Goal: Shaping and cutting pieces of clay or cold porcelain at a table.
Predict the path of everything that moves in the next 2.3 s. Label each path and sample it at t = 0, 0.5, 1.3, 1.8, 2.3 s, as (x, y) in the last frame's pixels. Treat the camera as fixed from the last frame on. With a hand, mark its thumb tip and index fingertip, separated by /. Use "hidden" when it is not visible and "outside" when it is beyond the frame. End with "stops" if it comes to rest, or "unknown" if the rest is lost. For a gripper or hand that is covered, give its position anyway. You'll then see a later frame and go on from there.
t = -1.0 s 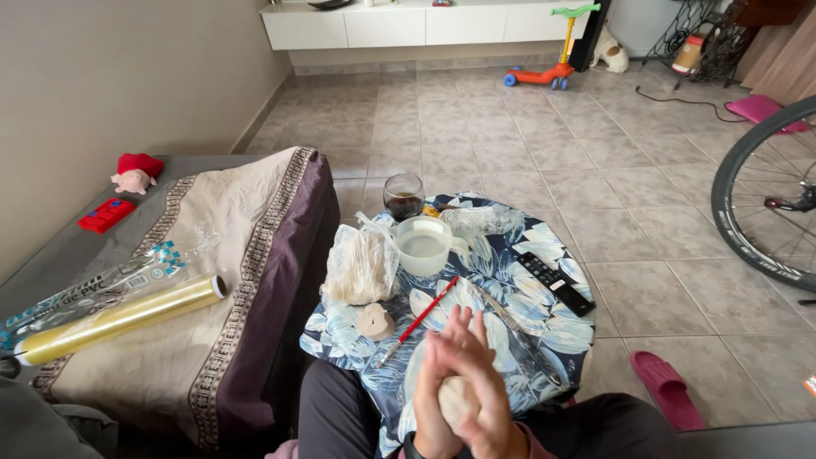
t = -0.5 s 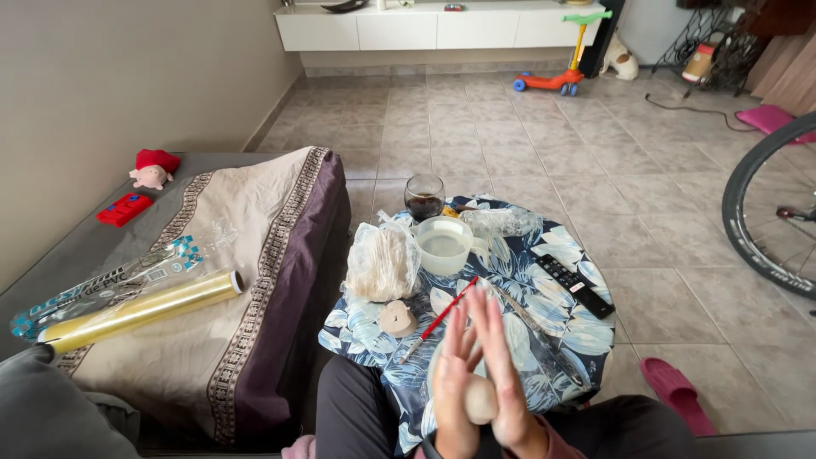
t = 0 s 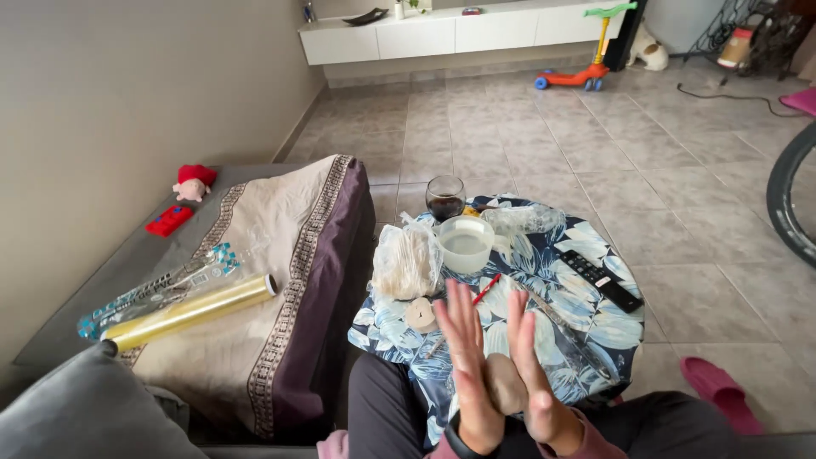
beige ball of clay: (505, 384) (533, 387) (553, 412) (528, 402) (541, 394)
left hand: (477, 353)/(450, 295) (512, 348)/(514, 289) (513, 377)/(539, 316) (482, 394)/(524, 335) (466, 371)/(477, 315)
right hand: (553, 393)/(532, 308) (563, 446)/(573, 371) (592, 448)/(613, 381) (555, 426)/(549, 377) (551, 395)/(519, 385)

